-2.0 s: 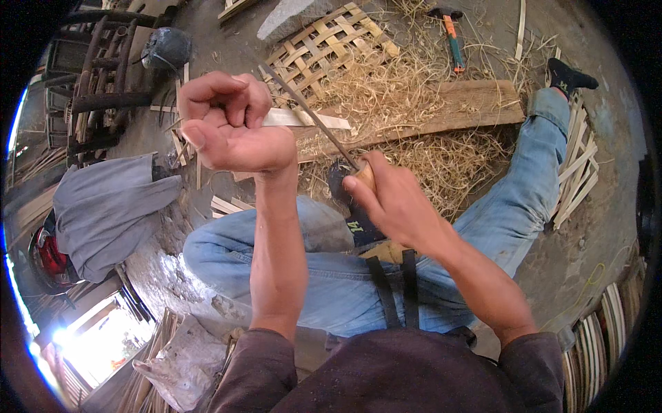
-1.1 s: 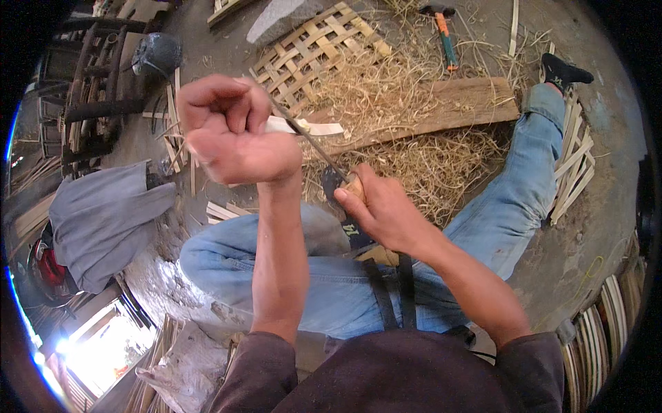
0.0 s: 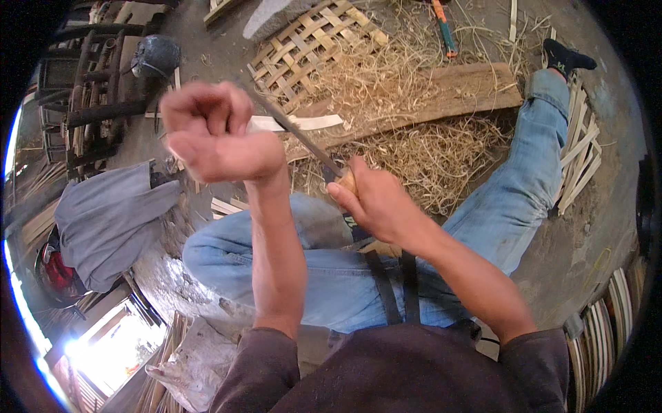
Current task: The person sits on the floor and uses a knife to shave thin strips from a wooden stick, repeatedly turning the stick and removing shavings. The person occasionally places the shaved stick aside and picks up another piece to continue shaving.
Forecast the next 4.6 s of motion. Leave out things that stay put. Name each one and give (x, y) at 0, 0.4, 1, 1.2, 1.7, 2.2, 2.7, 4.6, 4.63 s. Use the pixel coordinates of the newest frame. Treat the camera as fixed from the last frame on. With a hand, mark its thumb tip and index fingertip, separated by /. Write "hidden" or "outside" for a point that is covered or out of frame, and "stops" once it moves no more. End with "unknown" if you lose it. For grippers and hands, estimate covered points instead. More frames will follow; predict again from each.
knife with wooden handle: (312, 148) (293, 146) (308, 152) (309, 150) (303, 151) (357, 163) (312, 149) (304, 149) (303, 150)
pale flat bamboo stick: (272, 123) (256, 129) (269, 134) (261, 136) (258, 128) (255, 123) (264, 126) (259, 133) (256, 132)
left hand: (138, 160)/(200, 103) (137, 164)/(192, 109) (153, 146)/(203, 99) (139, 145)/(188, 86) (135, 153)/(188, 92) (137, 154)/(187, 98) (153, 142)/(200, 94) (132, 168)/(188, 101) (137, 164)/(193, 99)
right hand: (327, 189)/(351, 184) (317, 198)/(342, 184) (321, 190)/(346, 184) (326, 188)/(350, 183) (319, 189)/(346, 185) (360, 175)/(377, 183) (325, 193)/(352, 183) (319, 192)/(344, 183) (321, 188)/(345, 180)

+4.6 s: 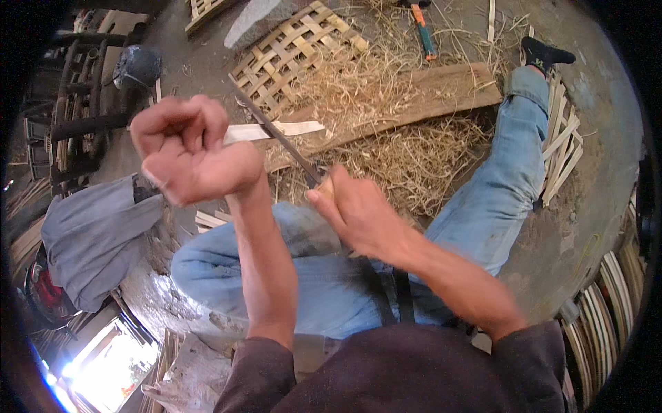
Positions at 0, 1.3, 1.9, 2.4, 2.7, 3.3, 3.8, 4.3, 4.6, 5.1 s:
knife with wooden handle: (293, 152) (275, 152) (300, 156) (259, 168) (255, 161) (277, 170) (271, 171) (309, 148) (312, 128) (346, 136)
pale flat bamboo stick: (251, 132) (242, 138) (237, 135) (222, 149) (215, 144) (221, 153) (224, 157) (221, 164) (224, 175) (330, 175)
left hand: (131, 164)/(185, 99) (118, 188)/(165, 125) (112, 188)/(160, 121) (96, 184)/(151, 122) (103, 197)/(153, 131) (109, 193)/(160, 132) (116, 196)/(164, 133) (110, 206)/(153, 145) (101, 169)/(131, 145) (266, 266)/(261, 186)
right hand: (311, 190)/(335, 181) (302, 192)/(327, 189) (313, 195)/(334, 188) (283, 213)/(304, 196) (283, 210)/(308, 196) (297, 207)/(322, 199) (295, 211)/(320, 201) (308, 185)/(326, 172) (330, 184)/(337, 163) (327, 167)/(326, 165)

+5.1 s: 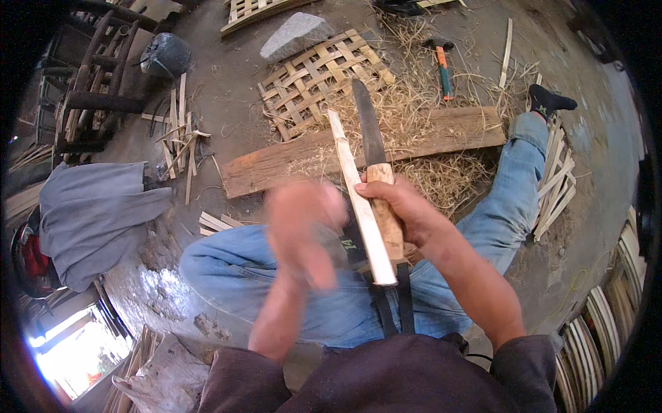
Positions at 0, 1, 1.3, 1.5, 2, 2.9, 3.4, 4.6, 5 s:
knife with wooden handle: (376, 163) (321, 166) (321, 161) (336, 160) (346, 159) (340, 156) (352, 161) (340, 158) (328, 176)
pale flat bamboo stick: (358, 196) (308, 132) (314, 127) (317, 126) (336, 130) (348, 139) (308, 137) (306, 138) (305, 145)
left hand: (320, 263)/(317, 193) (236, 98)/(270, 108) (233, 101)/(270, 102) (241, 110)/(276, 108) (281, 100)/(298, 96) (282, 114)/(298, 106) (205, 112)/(242, 109) (200, 125)/(242, 116) (197, 160)/(242, 139)
right hand: (357, 188)/(354, 186) (339, 211)/(350, 199) (348, 203)/(360, 198) (347, 201)/(359, 187) (350, 199)/(360, 191) (353, 189)/(362, 178) (359, 195)/(364, 188) (359, 196)/(367, 186) (352, 207)/(362, 195)

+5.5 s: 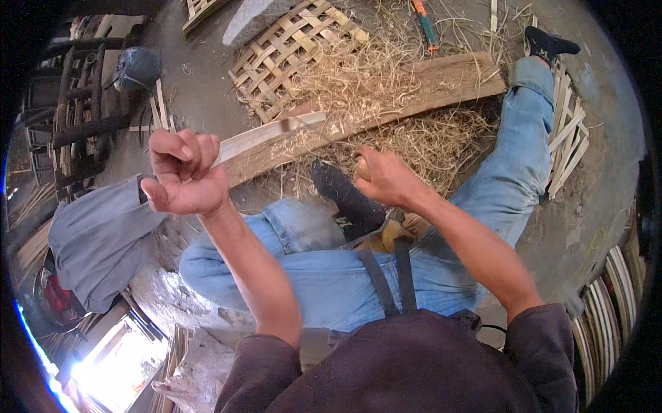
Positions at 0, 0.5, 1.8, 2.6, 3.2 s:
knife with wooden handle: (357, 158) (337, 133) (311, 163) (323, 161) (312, 143)
left hand: (136, 194)/(185, 163) (136, 168)/(164, 157) (141, 171)/(176, 156) (137, 177)/(175, 152) (140, 167)/(172, 154)
right hand: (361, 181)/(368, 167) (349, 173)/(361, 161) (349, 197)/(355, 183) (334, 189)/(344, 177) (343, 185)/(351, 174)

